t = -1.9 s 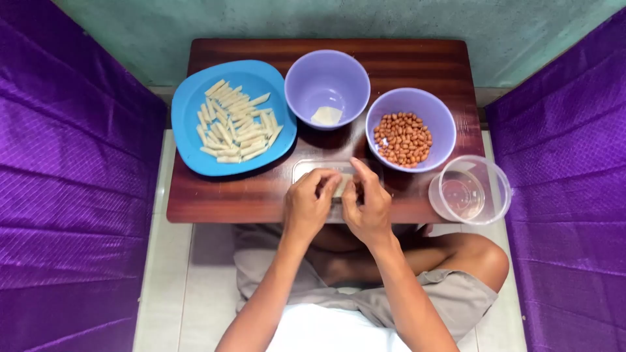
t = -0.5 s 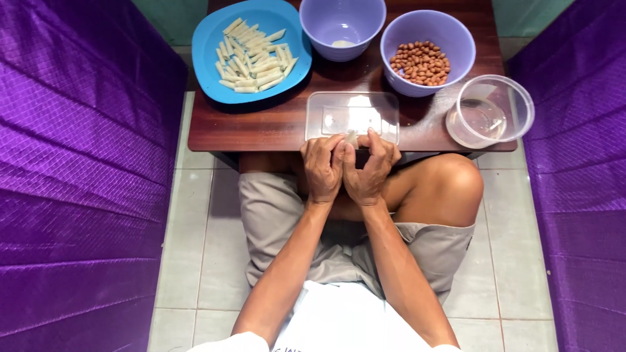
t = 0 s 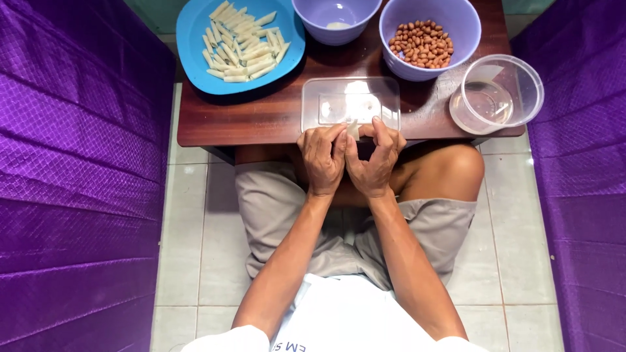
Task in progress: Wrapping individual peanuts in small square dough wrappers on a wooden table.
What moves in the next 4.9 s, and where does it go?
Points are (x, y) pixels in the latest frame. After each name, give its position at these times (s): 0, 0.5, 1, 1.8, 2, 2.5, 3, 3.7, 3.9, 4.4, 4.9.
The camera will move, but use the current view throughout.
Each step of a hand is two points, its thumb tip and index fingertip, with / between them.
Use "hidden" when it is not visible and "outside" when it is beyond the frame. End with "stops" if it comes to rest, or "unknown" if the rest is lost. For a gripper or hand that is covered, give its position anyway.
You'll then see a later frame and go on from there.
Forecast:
small square dough wrapper: (352, 130) (352, 124) (345, 77) (352, 84) (363, 77) (354, 80) (352, 87) (358, 77) (364, 72) (359, 73) (355, 77)
left hand: (349, 131)/(348, 124) (347, 118)/(350, 111) (359, 78)/(355, 66) (354, 62)/(358, 62) (354, 62)/(358, 64) (354, 65)/(354, 67) (356, 67)/(357, 77) (362, 73)/(358, 70) (358, 65)/(361, 68) (356, 62)/(357, 69) (350, 58)/(351, 86)
right hand: (347, 135)/(372, 115) (358, 127)/(380, 109) (361, 70)/(385, 42) (359, 80)/(380, 52) (373, 76)/(397, 50) (363, 78)/(383, 56) (361, 79)/(381, 51) (367, 72)/(382, 50) (359, 72)/(376, 41) (372, 68)/(385, 49) (369, 74)/(385, 53)

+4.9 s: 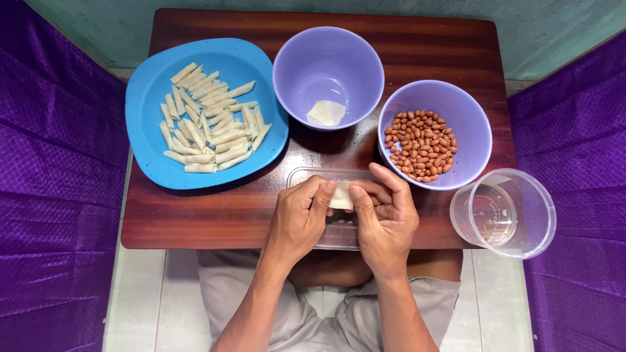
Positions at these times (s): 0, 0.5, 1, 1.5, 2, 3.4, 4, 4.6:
left hand: (334, 182)/(336, 206) (334, 181)/(333, 213) (342, 186)/(325, 217) (325, 180)/(323, 217) (329, 185)/(321, 221) (326, 182)/(324, 219) (335, 194)/(335, 197) (323, 183)/(344, 174)
right hand: (356, 190)/(375, 166) (354, 194)/(373, 167) (359, 192)/(376, 164) (340, 201)/(357, 159) (365, 190)/(371, 155) (342, 200)/(361, 160) (347, 203)/(377, 169) (354, 190)/(369, 156)

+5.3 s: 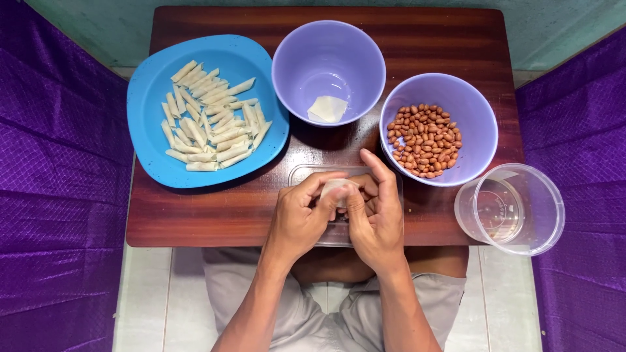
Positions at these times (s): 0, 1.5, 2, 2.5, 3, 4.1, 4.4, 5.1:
small square dough wrapper: (335, 191) (342, 188) (341, 188) (351, 200) (349, 207) (352, 196) stops
left hand: (344, 189)/(351, 173) (336, 173)/(344, 176) (326, 176)/(340, 178) (349, 188)/(355, 186) (361, 221)/(354, 194) (347, 180)/(355, 172) (396, 163)/(400, 156) (421, 179)/(432, 143)
right hand: (350, 189)/(365, 152) (363, 177)/(368, 143) (385, 175)/(393, 146) (367, 204)/(392, 175) (365, 204)/(407, 174) (408, 183)/(405, 166) (412, 166)/(421, 114) (516, 124)/(486, 120)

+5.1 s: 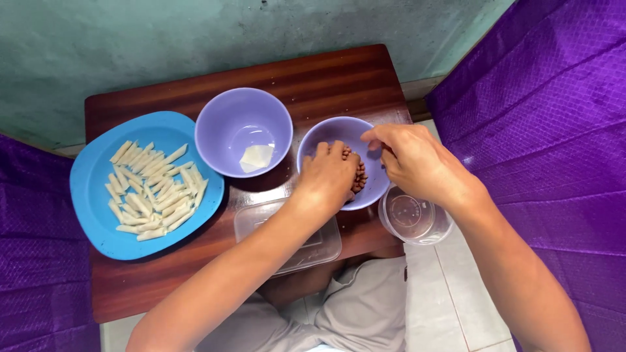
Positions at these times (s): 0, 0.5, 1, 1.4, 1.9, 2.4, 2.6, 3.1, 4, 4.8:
left hand: (347, 196)/(349, 162) (360, 156)/(357, 159) (324, 192)/(329, 190) (328, 216)/(337, 210) (330, 209)/(336, 210) (247, 191)/(251, 184) (249, 194)/(254, 189) (315, 213)/(314, 188) (319, 212)/(324, 209) (321, 214)/(326, 211)
right hand: (388, 146)/(367, 146) (389, 138)/(368, 140) (351, 200)/(335, 169) (348, 167)/(332, 163) (349, 164)/(330, 157) (315, 167)/(312, 160) (312, 166)/(312, 162) (335, 176)/(323, 165) (344, 151)/(335, 147) (348, 147)/(339, 150)

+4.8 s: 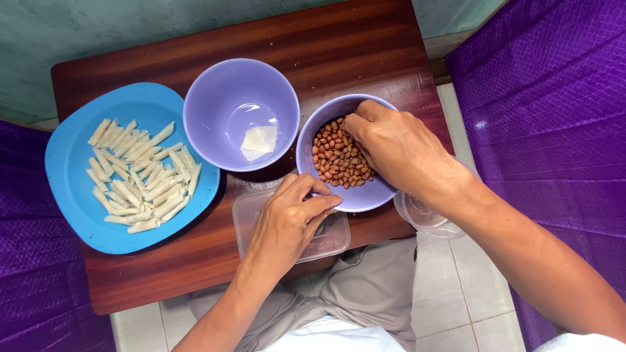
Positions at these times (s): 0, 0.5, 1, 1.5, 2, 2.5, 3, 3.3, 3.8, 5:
purple bowl of peanuts: (351, 154) (352, 156) (353, 162) (355, 160) (352, 163) (357, 164) (356, 166) (354, 166) (349, 162) (356, 156)
left hand: (333, 208)/(339, 205) (336, 206)/(344, 204) (333, 218)/(343, 210) (339, 217)/(347, 214) (341, 220)/(349, 217) (342, 221)/(349, 216) (344, 222)/(349, 218) (342, 224)/(348, 220) (339, 220)/(345, 216) (353, 147)/(365, 136)
right hand: (365, 131)/(354, 133) (356, 147)/(342, 138) (386, 153)/(366, 128) (346, 170)/(337, 166) (371, 148)/(372, 154) (352, 158)/(348, 160) (345, 173)/(349, 172) (332, 171)/(340, 172) (345, 164)/(348, 156) (394, 153)/(403, 153)

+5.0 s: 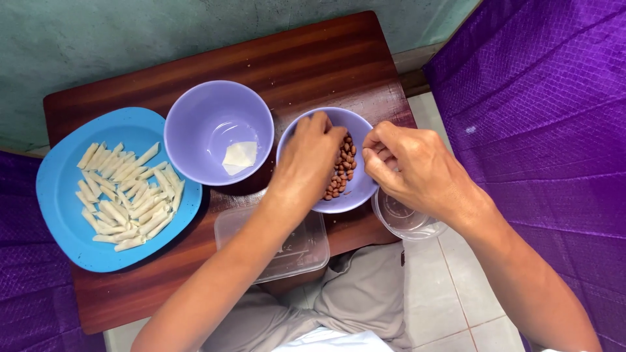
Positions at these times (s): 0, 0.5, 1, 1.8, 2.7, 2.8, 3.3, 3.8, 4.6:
small square dough wrapper: (255, 226) (255, 226) (260, 232) (267, 240) (267, 238) (267, 238) (263, 239) stops
left hand: (329, 151)/(341, 139) (327, 160)/(340, 157) (349, 159)/(350, 155) (275, 255)/(275, 245) (268, 255)/(269, 253) stops
right hand: (362, 153)/(371, 152) (359, 161)/(369, 160) (357, 162)/(364, 161) (292, 248)/(281, 254) (280, 253)/(269, 251) (279, 251)/(270, 250) (273, 252)/(269, 250) (271, 253)/(266, 253) (269, 250)/(270, 248)

